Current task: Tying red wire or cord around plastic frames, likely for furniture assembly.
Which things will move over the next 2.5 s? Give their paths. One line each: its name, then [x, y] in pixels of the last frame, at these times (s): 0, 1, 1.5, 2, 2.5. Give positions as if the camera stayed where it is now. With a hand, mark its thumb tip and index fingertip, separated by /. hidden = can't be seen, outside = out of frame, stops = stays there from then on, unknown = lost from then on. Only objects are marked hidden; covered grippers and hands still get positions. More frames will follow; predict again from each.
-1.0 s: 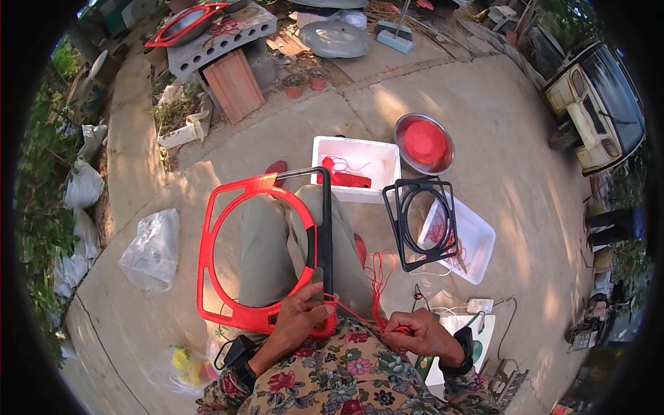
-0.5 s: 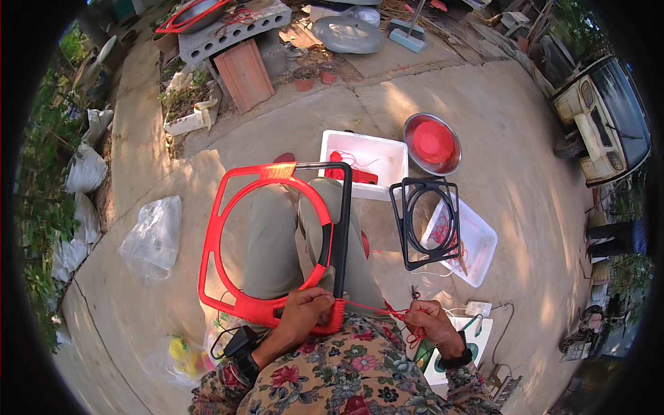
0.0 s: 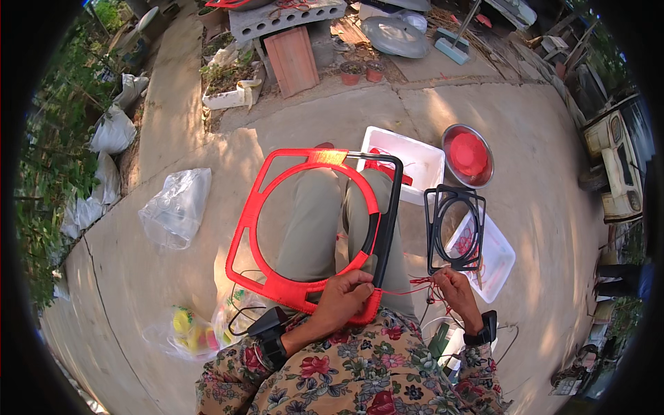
red cord: [426, 287] [368, 239] [371, 286] stops
left hand: [371, 286]/[373, 287] [366, 262]/[369, 263] [358, 272]/[359, 273] [353, 278]/[355, 277] [354, 277]/[356, 279]
right hand: [439, 274]/[437, 282] [372, 295]/[368, 290] [399, 304]/[398, 294] [394, 280]/[393, 272] [388, 289]/[390, 279]

